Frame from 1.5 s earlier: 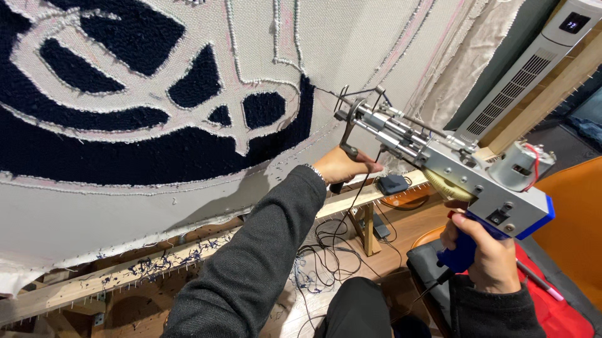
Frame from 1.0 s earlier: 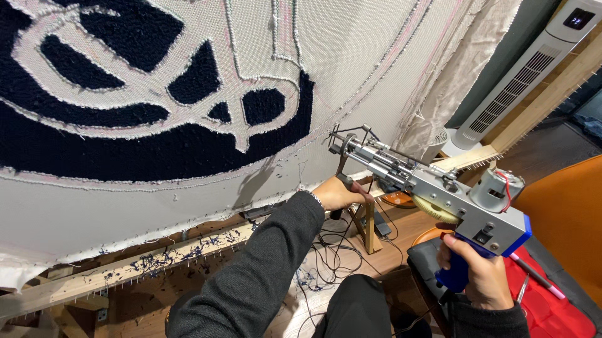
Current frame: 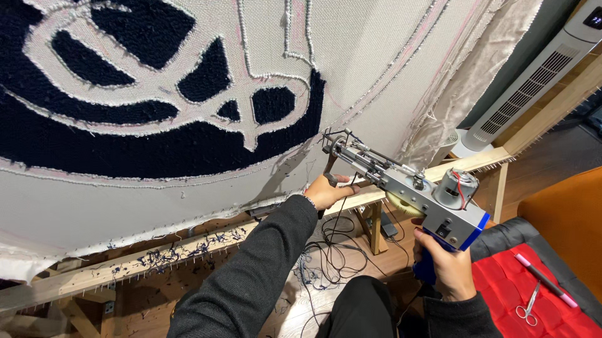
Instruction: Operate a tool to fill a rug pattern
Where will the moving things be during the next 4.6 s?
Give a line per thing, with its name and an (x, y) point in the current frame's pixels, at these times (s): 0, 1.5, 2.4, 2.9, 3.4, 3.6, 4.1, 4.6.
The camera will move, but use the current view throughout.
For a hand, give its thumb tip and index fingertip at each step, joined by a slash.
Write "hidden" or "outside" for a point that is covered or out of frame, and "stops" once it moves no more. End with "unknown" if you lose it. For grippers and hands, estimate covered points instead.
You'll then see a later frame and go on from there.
silver and blue tufting gun: (411, 192) (388, 169) (398, 156) (403, 147) (408, 135) (409, 134) (424, 141) (465, 167)
left hand: (359, 188)/(349, 181) (340, 168)/(331, 161) (344, 153)/(334, 145) (346, 142)/(337, 135) (348, 133)/(338, 126) (348, 129)/(341, 122) (365, 135)/(365, 131) (392, 151)/(390, 154)
right hand: (416, 232)/(424, 233) (388, 201)/(394, 208) (398, 192)/(402, 193) (403, 182)/(407, 183) (406, 177)/(408, 175) (410, 174)/(411, 173) (428, 181)/(433, 185) (465, 211)/(470, 213)

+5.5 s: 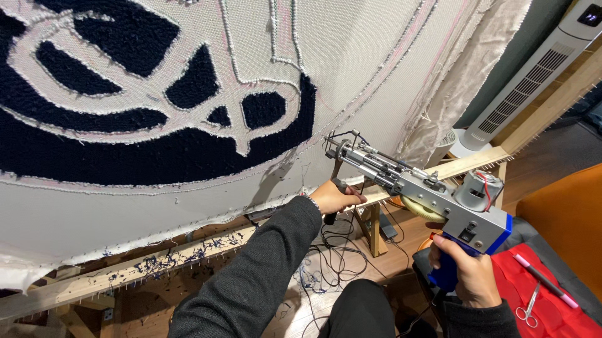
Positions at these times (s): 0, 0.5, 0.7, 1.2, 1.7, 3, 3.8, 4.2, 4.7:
silver and blue tufting gun: (429, 200) (409, 190) (408, 190) (400, 184) (379, 173) (390, 153) (395, 138) (402, 136) (428, 162)
left hand: (364, 200)/(362, 204) (356, 193)/(357, 191) (355, 195)/(357, 192) (351, 185)/(351, 185) (337, 166)/(333, 162) (342, 140)/(337, 135) (342, 126)/(339, 124) (347, 125)/(343, 118) (367, 147)/(364, 151)
right hand: (435, 236)/(442, 237) (417, 226)/(423, 229) (415, 227)/(420, 227) (405, 219)/(411, 223) (382, 205)/(390, 207) (393, 190)/(396, 193) (399, 177)/(402, 179) (404, 176)/(411, 178) (433, 202)/(436, 198)

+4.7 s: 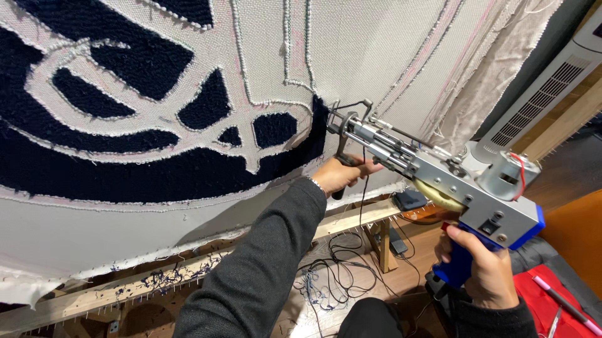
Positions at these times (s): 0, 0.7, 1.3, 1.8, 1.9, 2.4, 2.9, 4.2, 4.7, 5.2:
silver and blue tufting gun: (445, 184) (463, 216) (425, 218) (420, 215) (419, 215) (418, 214) (417, 215) (393, 192) (397, 189) (401, 183)
left hand: (380, 167)/(377, 169) (384, 202)/(385, 204) (366, 215)/(357, 217) (365, 213)/(342, 210) (365, 213)/(341, 210) (364, 212)/(342, 211) (363, 213)/(342, 213) (346, 181)/(339, 173) (335, 177)/(342, 165) (336, 168)/(343, 156)
right hand: (451, 227)/(454, 222) (470, 260)/(467, 245) (434, 258)/(439, 259) (429, 253)/(433, 255) (428, 253)/(432, 254) (427, 251)/(433, 255) (425, 252)/(433, 253) (397, 226)/(406, 228) (403, 224)/(409, 227) (407, 218)/(413, 219)

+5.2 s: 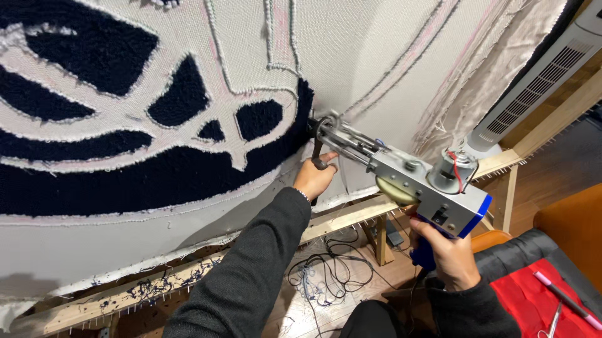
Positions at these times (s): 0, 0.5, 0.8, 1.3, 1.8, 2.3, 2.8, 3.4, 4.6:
silver and blue tufting gun: (404, 183) (410, 171) (413, 165) (423, 157) (474, 193) (478, 219) (443, 217) (426, 215) (396, 189)
left hand: (332, 167)/(340, 153) (331, 159)/(344, 143) (334, 154)/(341, 142) (335, 147)/(349, 131) (385, 168)/(394, 170) (394, 202)/(401, 204) (377, 206)/(364, 215) (366, 206)/(362, 211) (344, 175)/(338, 180)
right hand: (411, 222)/(417, 222) (417, 213)/(419, 213) (416, 209)/(422, 220) (429, 202)/(434, 199) (480, 241)/(485, 248) (487, 269)/(493, 275) (456, 263)/(456, 258) (439, 259)/(437, 255) (401, 230)/(412, 231)

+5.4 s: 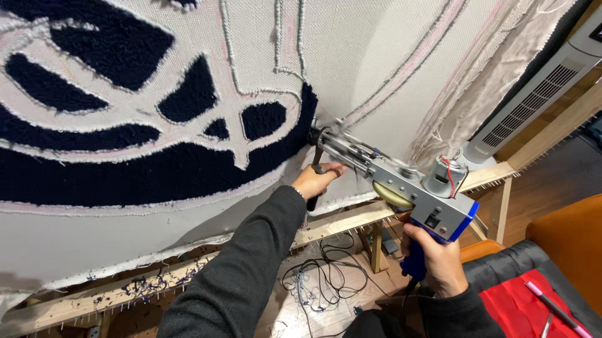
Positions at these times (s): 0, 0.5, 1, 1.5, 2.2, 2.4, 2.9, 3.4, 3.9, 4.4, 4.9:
silver and blue tufting gun: (400, 186) (404, 177) (411, 166) (419, 161) (471, 215) (458, 230) (439, 227) (425, 220) (419, 212) (406, 205) (394, 193)
left hand: (343, 167)/(343, 164) (346, 157)/(345, 155) (347, 151)/(349, 148) (345, 153)/(357, 147) (385, 202)/(392, 198) (381, 220)/(386, 220) (370, 226)/(373, 225) (363, 218)/(365, 218) (357, 213)/(362, 213) (351, 198)/(355, 199) (337, 186)/(343, 179)
right hand: (406, 225)/(411, 229) (410, 217)/(414, 217) (416, 210)/(415, 205) (426, 208)/(430, 211) (478, 266)/(481, 261) (467, 277)/(471, 278) (451, 275)/(450, 272) (438, 265)/(440, 265) (429, 258)/(435, 258) (414, 246)/(422, 247) (399, 233)/(404, 231)

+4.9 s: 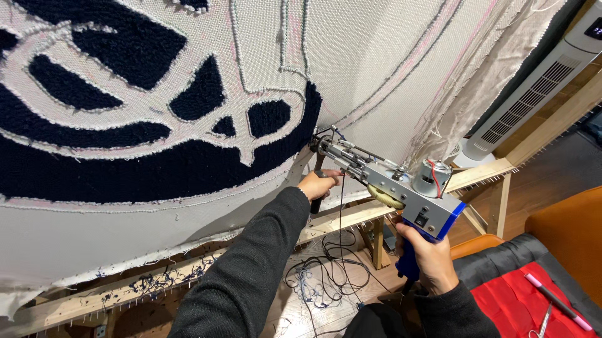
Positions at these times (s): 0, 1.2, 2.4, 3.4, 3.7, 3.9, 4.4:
silver and blue tufting gun: (392, 188) (401, 171) (435, 175) (452, 224) (437, 224) (425, 217) (416, 209)
left hand: (337, 182)/(343, 175) (332, 164)/(351, 150) (367, 167)/(370, 162) (385, 221)/(386, 221) (378, 221)/(377, 221) (372, 212)/(372, 211) (365, 205)/(366, 202)
right hand: (398, 225)/(402, 223) (408, 211)/(413, 214) (443, 220)/(449, 228) (465, 271)/(465, 269) (450, 269)/(453, 264) (437, 260)/(440, 258) (427, 252)/(434, 249)

